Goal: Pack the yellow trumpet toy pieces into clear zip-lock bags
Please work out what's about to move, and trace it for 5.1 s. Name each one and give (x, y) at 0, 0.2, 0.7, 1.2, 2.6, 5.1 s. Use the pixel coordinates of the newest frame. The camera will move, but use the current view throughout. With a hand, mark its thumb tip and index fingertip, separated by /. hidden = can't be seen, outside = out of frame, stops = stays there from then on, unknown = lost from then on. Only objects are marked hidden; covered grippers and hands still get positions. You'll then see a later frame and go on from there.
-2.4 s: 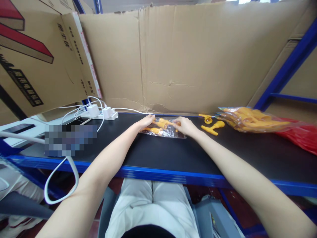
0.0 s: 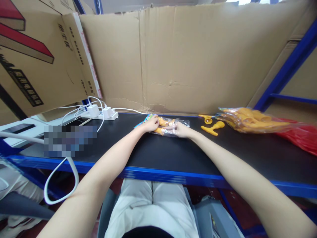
clear zip-lock bag with colorful header: (162, 126) (158, 124) (155, 122) (154, 122) hidden (162, 124)
yellow toy trumpet piece: (161, 122) (157, 120) (154, 119) (154, 120) hidden hidden
yellow toy trumpet piece: (207, 119) (207, 119) (204, 118) (185, 124) (173, 125) hidden
left hand: (156, 124)/(159, 127) (151, 123)/(153, 124) (148, 122)/(149, 122) (148, 121)/(149, 122) unknown
right hand: (166, 132)/(162, 130) (183, 120)/(178, 120) (200, 121)/(200, 121) (193, 125)/(186, 120) (174, 126)/(173, 126) (183, 123)/(179, 122)

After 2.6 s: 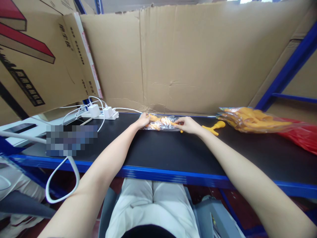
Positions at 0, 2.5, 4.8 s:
yellow toy trumpet piece: (218, 125) (218, 125) (184, 123)
right hand: (174, 126)/(174, 126) (184, 122)/(180, 122) (187, 125)/(187, 125)

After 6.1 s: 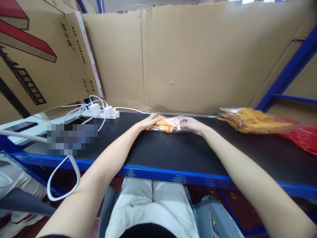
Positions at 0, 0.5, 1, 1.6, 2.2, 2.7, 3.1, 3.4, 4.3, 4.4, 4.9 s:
clear zip-lock bag with colorful header: (163, 124) (164, 124) (165, 125) (165, 124) (165, 124) (166, 124) (160, 125) (163, 128) (170, 135) stops

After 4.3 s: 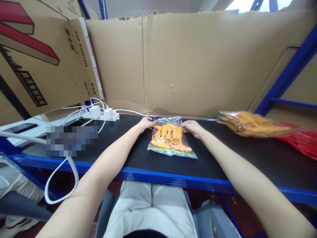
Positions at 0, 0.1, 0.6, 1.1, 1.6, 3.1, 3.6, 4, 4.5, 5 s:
clear zip-lock bag with colorful header: (169, 138) (170, 139) (169, 139) (169, 139) (169, 140) (163, 137) (162, 138) (162, 138) (164, 140) (168, 145)
left hand: (156, 124)/(154, 120) (155, 124)/(155, 122) (154, 123)/(155, 124) (154, 124)/(154, 123) (155, 124)/(156, 123) (150, 125)/(153, 126) (152, 123)/(153, 126) (154, 123)/(155, 124) (157, 120)/(161, 119) (162, 122)/(171, 121)
right hand: (181, 125)/(181, 126) (180, 125)/(181, 126) (179, 125)/(182, 126) (179, 126)/(180, 125) (181, 128)/(181, 125) (181, 127)/(178, 128) (177, 127)/(177, 125) (178, 130)/(176, 124) (176, 127)/(177, 129) (174, 125)/(173, 132)

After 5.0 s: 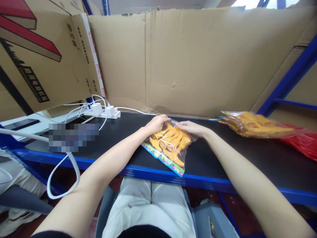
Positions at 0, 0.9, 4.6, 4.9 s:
clear zip-lock bag with colorful header: (169, 144) (169, 140) (243, 116) (243, 116)
left hand: (163, 121)/(172, 120) (160, 119)/(168, 115) (156, 126)/(161, 121) (156, 126)/(160, 124)

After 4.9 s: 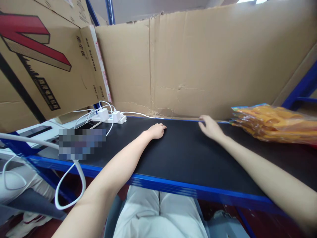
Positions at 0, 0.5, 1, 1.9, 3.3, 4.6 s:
clear zip-lock bag with colorful header: (267, 117) (267, 117) (267, 117) (267, 117) (271, 116) (261, 103)
left hand: (163, 130)/(167, 128) (163, 128)/(164, 125) (98, 106)/(101, 104) (102, 112)/(97, 110) (161, 132)/(160, 128) (161, 133)/(160, 128)
right hand: (200, 122)/(198, 118) (195, 131)/(191, 130) (195, 131)/(192, 129) (195, 131)/(192, 129) (256, 110)/(261, 108) (244, 96)/(245, 96)

